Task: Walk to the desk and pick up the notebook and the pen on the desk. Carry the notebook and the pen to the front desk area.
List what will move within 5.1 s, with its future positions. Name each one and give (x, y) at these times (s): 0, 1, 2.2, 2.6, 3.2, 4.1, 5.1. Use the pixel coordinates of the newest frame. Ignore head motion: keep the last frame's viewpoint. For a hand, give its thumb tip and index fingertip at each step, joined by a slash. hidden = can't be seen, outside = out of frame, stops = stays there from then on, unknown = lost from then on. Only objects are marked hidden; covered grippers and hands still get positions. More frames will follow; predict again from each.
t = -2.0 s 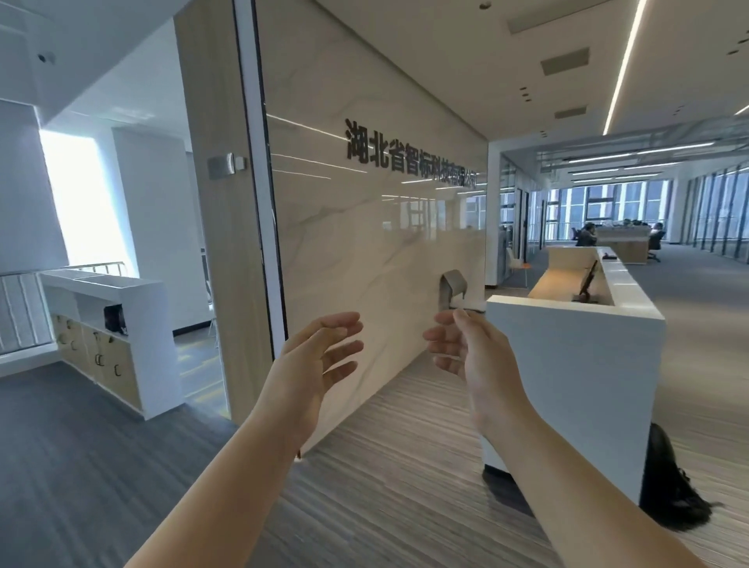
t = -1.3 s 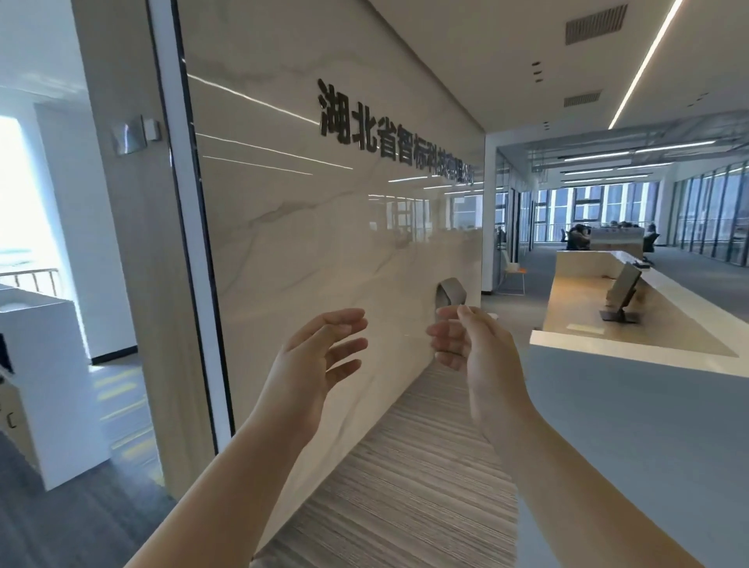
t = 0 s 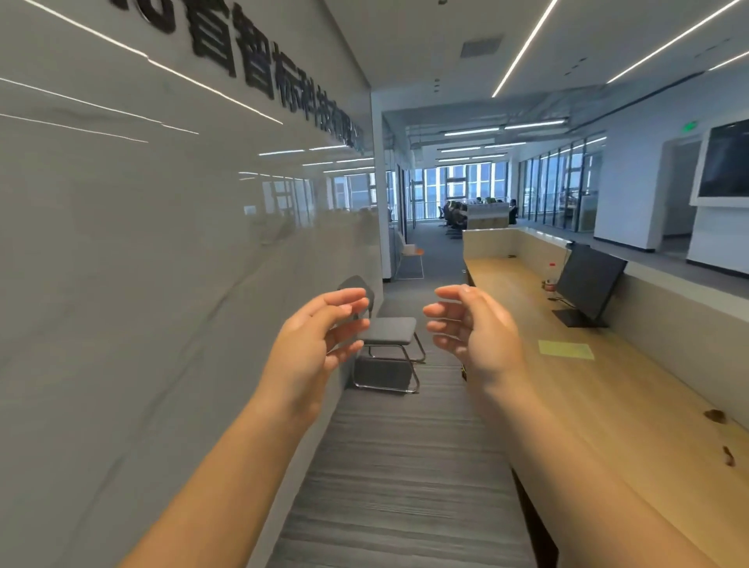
yellow-green spiral notebook: (566, 349) (566, 349) (564, 359) (563, 368) (600, 345) (684, 388) (690, 364)
black and clear pen: (728, 456) (728, 456) (728, 456) (728, 456) (728, 456) (733, 454) (687, 357)
left hand: (345, 305)/(367, 290) (462, 243)/(470, 240) (574, 337)/(576, 337) (569, 348)/(570, 347) (603, 325)/(610, 326) (681, 359)/(689, 362) (697, 336)/(709, 339)
right hand: (461, 285)/(436, 294) (497, 245)/(490, 246) (598, 316)/(593, 312) (602, 332)/(598, 327) (620, 328)/(615, 323) (733, 444)/(745, 453) (700, 344)/(716, 342)

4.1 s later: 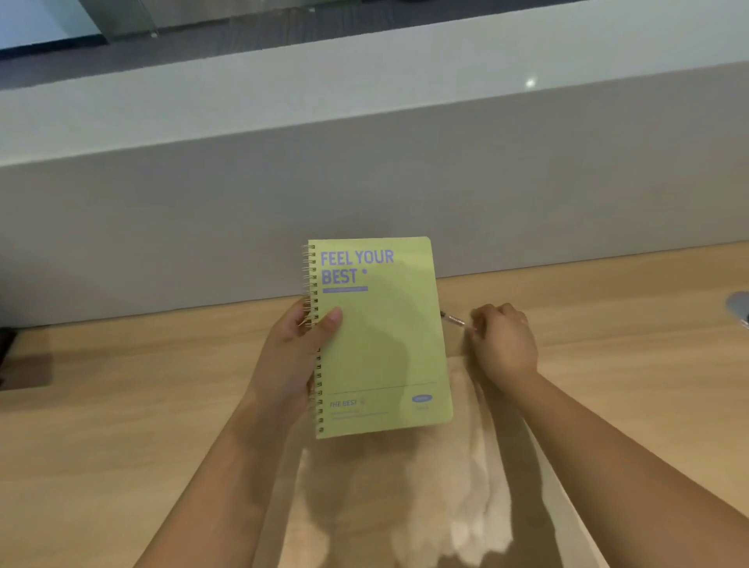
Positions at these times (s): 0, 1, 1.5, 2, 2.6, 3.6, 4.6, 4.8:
yellow-green spiral notebook: (378, 336) outside hidden hidden hidden outside outside outside
black and clear pen: (470, 328) hidden hidden hidden hidden hidden outside outside

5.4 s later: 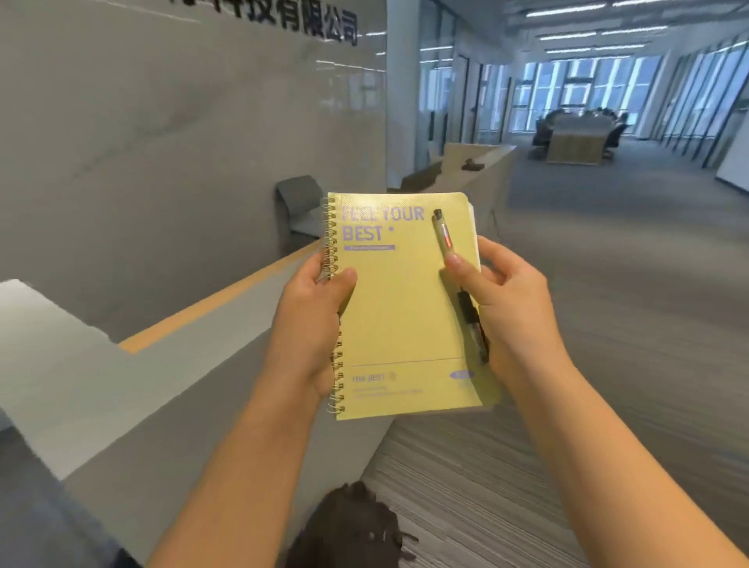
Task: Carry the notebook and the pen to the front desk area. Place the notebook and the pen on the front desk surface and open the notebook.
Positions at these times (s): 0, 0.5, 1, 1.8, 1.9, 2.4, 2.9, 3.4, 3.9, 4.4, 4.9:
yellow-green spiral notebook: (405, 303) (299, 262) (267, 282) (266, 306) (267, 306) (269, 298) (265, 304) (269, 276) (236, 324) stops
black and clear pen: (460, 287) (325, 238) (286, 256) (274, 276) (275, 275) (315, 251) (322, 248) (328, 254) (328, 254) (321, 247) (302, 241)
left hand: (353, 272)/(368, 251) (263, 254)/(266, 229) (240, 279)/(222, 260) (233, 305)/(214, 296) (234, 304)/(216, 295) (278, 274)/(254, 269) (281, 286)/(277, 287) (218, 241)/(231, 233) (157, 339)/(154, 334) stops
right hand: (449, 255)/(451, 234) (312, 232)/(307, 227) (267, 261)/(263, 257) (264, 280)/(268, 280) (264, 280)/(265, 275) (314, 251)/(316, 257) (310, 245)/(313, 242) (283, 246)/(281, 249) (277, 257)/(275, 262) (322, 258)/(322, 259) (295, 271)/(298, 279)

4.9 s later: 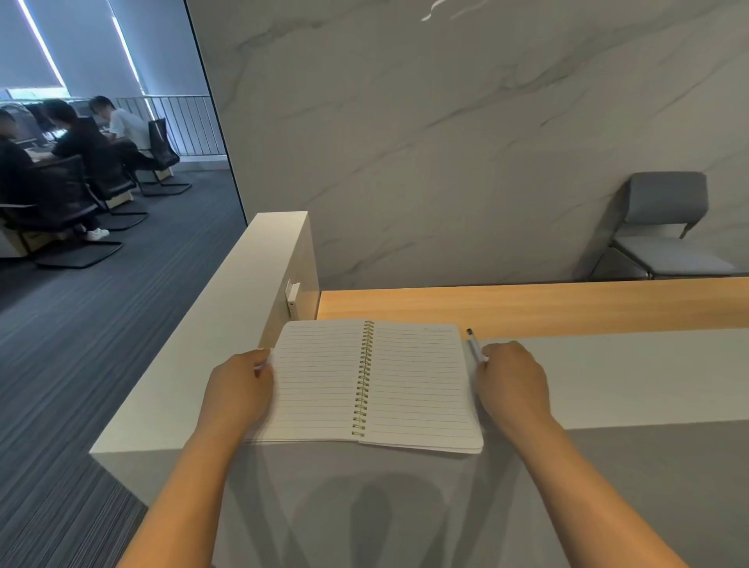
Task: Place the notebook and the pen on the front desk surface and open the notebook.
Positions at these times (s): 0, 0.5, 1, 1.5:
black and clear pen: (485, 365) (465, 368) stops
left hand: (263, 361)/(272, 346) (265, 359)/(272, 352) (280, 365)/(275, 346) (276, 373)/(277, 368)
right hand: (497, 362)/(490, 379) (439, 370)/(454, 343) (405, 445)/(404, 369) (414, 439)/(411, 367)

